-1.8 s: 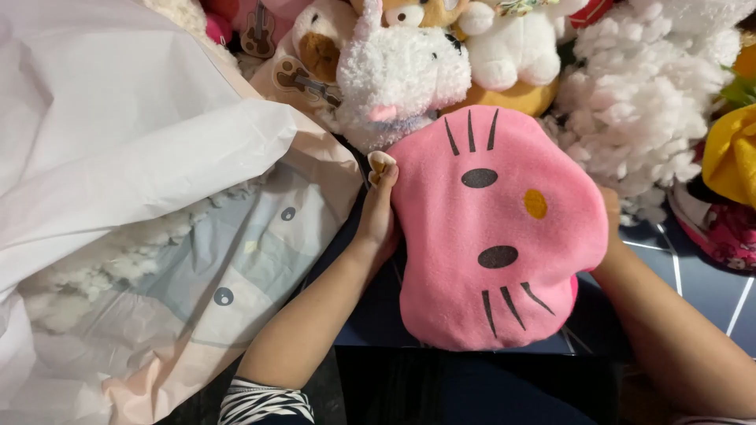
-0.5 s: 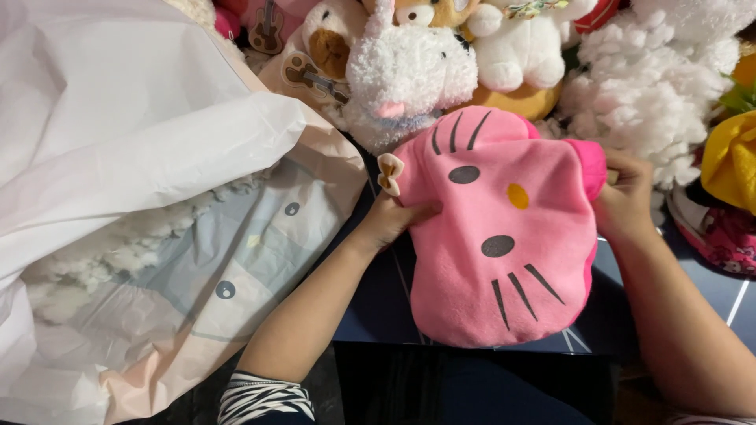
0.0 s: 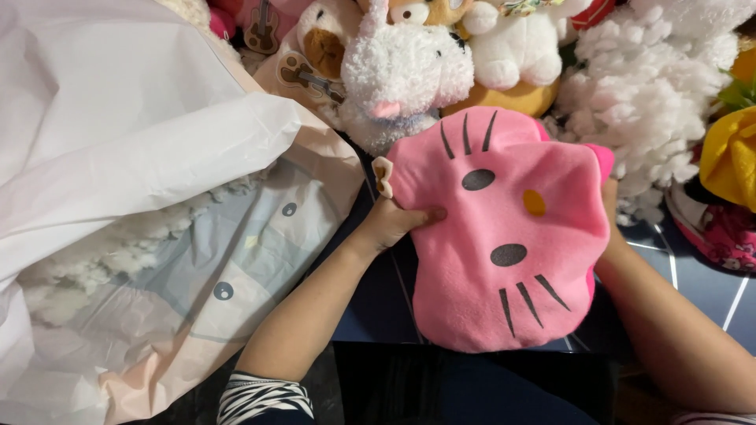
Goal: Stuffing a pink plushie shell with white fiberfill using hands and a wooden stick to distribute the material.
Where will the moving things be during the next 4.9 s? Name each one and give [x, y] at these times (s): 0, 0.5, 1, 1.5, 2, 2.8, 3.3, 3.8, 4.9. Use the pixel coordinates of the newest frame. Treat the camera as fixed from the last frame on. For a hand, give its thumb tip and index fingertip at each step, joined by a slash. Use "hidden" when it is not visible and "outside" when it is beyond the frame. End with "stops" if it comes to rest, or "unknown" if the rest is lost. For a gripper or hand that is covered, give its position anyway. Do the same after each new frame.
pink cat-face plushie shell: [499, 227] [497, 220] [485, 217] [476, 241] [475, 231] [483, 222] [477, 223] stops
wooden stick: [632, 166] [658, 156] [635, 155] [548, 204] [568, 188] [606, 158] [664, 182] [621, 234] [625, 185]
left hand: [443, 211]/[434, 168] [413, 176]/[401, 161] [418, 185]/[393, 157] [429, 201]/[416, 176] [414, 179]/[394, 169] [415, 181]/[401, 159] [413, 184]/[398, 159] [412, 181]/[397, 162] [408, 181]/[392, 160]
right hand: [580, 171]/[583, 165] [614, 152]/[617, 138] [596, 157]/[603, 150] [528, 207]/[528, 224] [535, 245]/[541, 247] [578, 162]/[577, 141] [715, 203]/[708, 186] [604, 243]/[617, 199] [740, 32]/outside

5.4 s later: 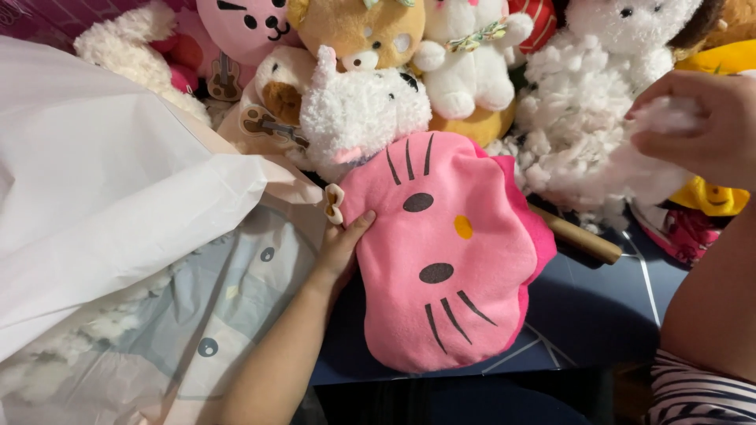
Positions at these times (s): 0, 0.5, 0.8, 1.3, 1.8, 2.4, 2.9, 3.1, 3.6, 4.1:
wooden stick: [572, 234] [572, 234] [572, 234] [572, 234] [572, 234] [572, 234] [572, 234] [565, 231] [554, 227] [631, 247]
handful of white fiberfill: [652, 148] [561, 171] [524, 203] [499, 196] [502, 208] [484, 201] hidden hidden hidden hidden
right hand: [637, 129]/[643, 111] [586, 166]/[591, 142] [497, 216]/[505, 185] [476, 247]/[460, 230] [525, 240]/[501, 203] [481, 247]/[469, 238] [463, 254]/[453, 243] [489, 250]/[477, 236] [590, 263]/[589, 231] [728, 242]/[709, 229]

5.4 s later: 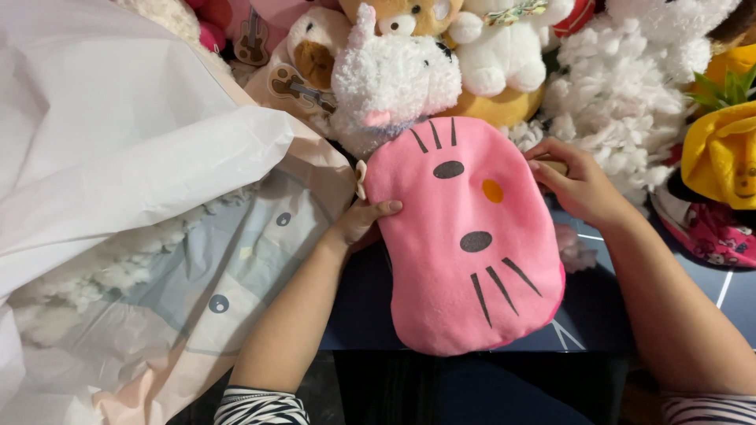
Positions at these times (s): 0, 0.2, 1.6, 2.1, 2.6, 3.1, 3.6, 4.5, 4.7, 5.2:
pink cat-face plushie shell: [465, 234] [468, 233] [463, 249] [465, 249] [459, 241] stops
wooden stick: [550, 169] [587, 156] [553, 192] [574, 183] [549, 199] [586, 180] [554, 207] [564, 188] [591, 169] [561, 186]
left hand: [400, 202]/[367, 155] [403, 200]/[401, 172] [409, 201]/[401, 179] [421, 203]/[418, 180] [415, 194]/[408, 181] [414, 190]/[383, 174] [413, 191]/[404, 178] [413, 200]/[398, 174] [409, 196]/[403, 175] [411, 206]/[384, 181]
right hand: [534, 160]/[530, 167] [594, 149]/[586, 148] [531, 193]/[523, 179] [542, 183]/[540, 177] [524, 201]/[527, 205] [582, 175]/[569, 168] [531, 221]/[555, 227] [536, 188]/[534, 191] [565, 167]/[560, 156] [534, 177]/[530, 182]

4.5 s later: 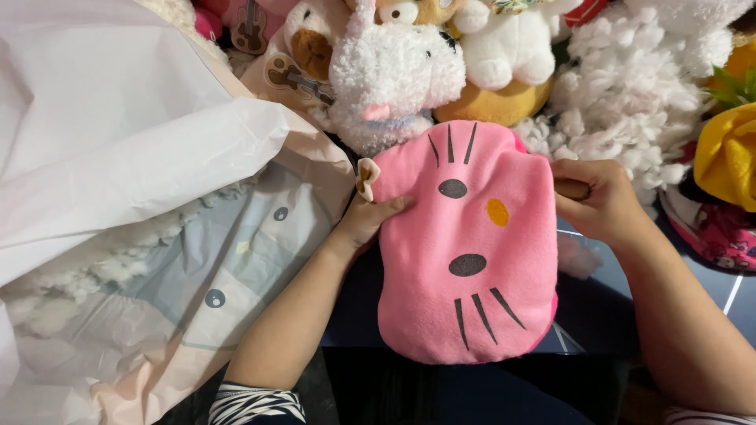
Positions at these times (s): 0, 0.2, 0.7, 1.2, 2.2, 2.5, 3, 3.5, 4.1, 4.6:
wooden stick: [571, 189] [600, 169] [569, 186] [600, 165] [597, 176] [595, 179] [580, 176] [569, 179] [599, 174] [584, 181]
left hand: [414, 198]/[399, 170] [410, 193]/[404, 171] [411, 204]/[385, 177] [394, 175]/[389, 175] [400, 188]/[386, 175] [407, 187]/[369, 184] [411, 195]/[365, 186] [415, 200]/[379, 180] [394, 171]/[369, 186] [411, 183]/[381, 183]
right hand: [542, 188]/[540, 190] [573, 166]/[568, 155] [540, 175]/[536, 181] [585, 157]/[576, 149] [517, 203]/[532, 209] [556, 182]/[569, 185] [543, 177]/[551, 187] [540, 169]/[535, 169] [568, 173]/[560, 168] [548, 185]/[546, 178]

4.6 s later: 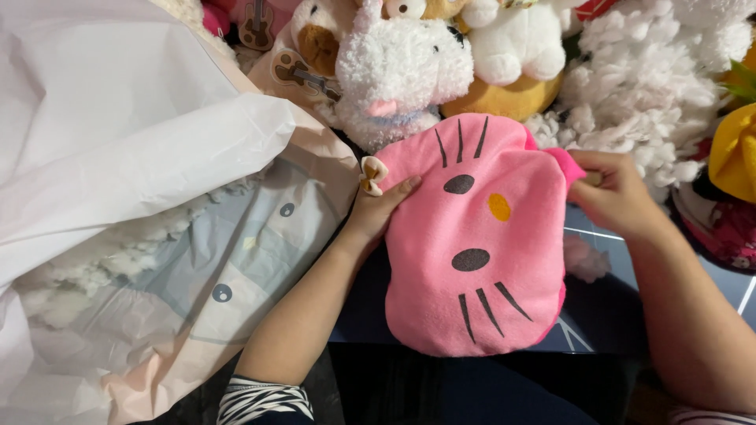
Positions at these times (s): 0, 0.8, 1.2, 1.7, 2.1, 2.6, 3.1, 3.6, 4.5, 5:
pink cat-face plushie shell: [475, 234] [479, 227] [478, 225] [472, 216] [464, 217] [464, 218] [480, 217] [464, 215] [481, 212] [480, 211]
wooden stick: [592, 178] [605, 174] [573, 193] [594, 188] [547, 217] [556, 220] [619, 175] [543, 203] [614, 171] [627, 158]
left hand: [416, 180]/[386, 180] [402, 178]/[385, 161] [435, 204]/[400, 151] [425, 188]/[388, 146] [421, 183]/[383, 144] [415, 182]/[369, 145] [415, 196]/[375, 136] [424, 192]/[368, 143] [444, 216]/[375, 144] [439, 207]/[362, 137]
right hand: [555, 183]/[553, 176] [573, 182]/[570, 184] [543, 205]/[530, 195] [576, 198]/[562, 184] [522, 225]/[542, 237] [533, 242]/[529, 245] [585, 189]/[581, 179] [522, 218]/[551, 228] [574, 180]/[571, 170] [592, 166]/[602, 148]

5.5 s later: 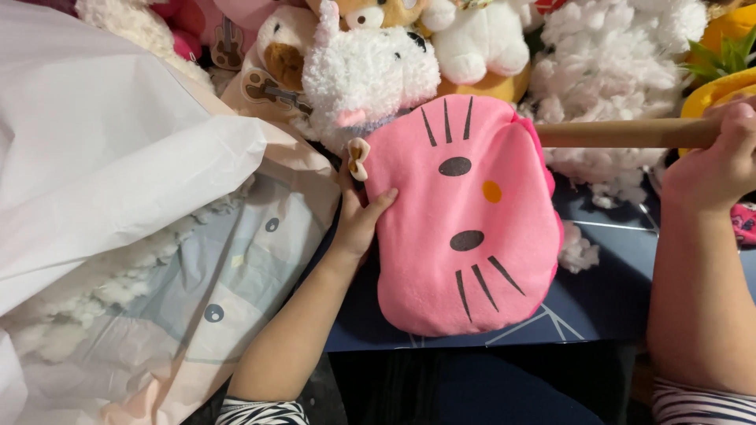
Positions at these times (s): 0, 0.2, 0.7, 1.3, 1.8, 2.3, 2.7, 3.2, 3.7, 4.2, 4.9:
pink cat-face plushie shell: [463, 215] [445, 215] [445, 220] [437, 220] [440, 220] [440, 219] [440, 218] [442, 220] [435, 222] [442, 224] [444, 223]
wooden stick: [632, 133] [653, 115] [566, 75] [531, 112] stops
small tuft of white fiberfill: [578, 248] [578, 248] [578, 248] [578, 248] [578, 248] [578, 248] [578, 248] [586, 148] [559, 160] hidden hidden
handful of white fiberfill: hidden hidden hidden hidden [536, 144] [618, 165] [568, 215] [586, 143] [560, 157] hidden hidden
left hand: [389, 189]/[349, 147] [373, 196]/[359, 163] [375, 196]/[365, 175] [367, 198]/[353, 172] [367, 194]/[361, 173] [366, 195]/[364, 178] [364, 195]/[361, 169] [368, 193]/[369, 172] [366, 194]/[368, 176] [377, 188]/[372, 162] [379, 198]/[373, 176]
right hand: [746, 108]/[729, 128] outside/[727, 102] [567, 125]/[579, 98] [526, 188]/[509, 134] [554, 158]/[547, 142] [651, 129]/[668, 163] [564, 252]/[572, 186] [611, 181]/[608, 132] [582, 152]/[601, 161] [480, 208]/[497, 209] [486, 225]/[485, 204]

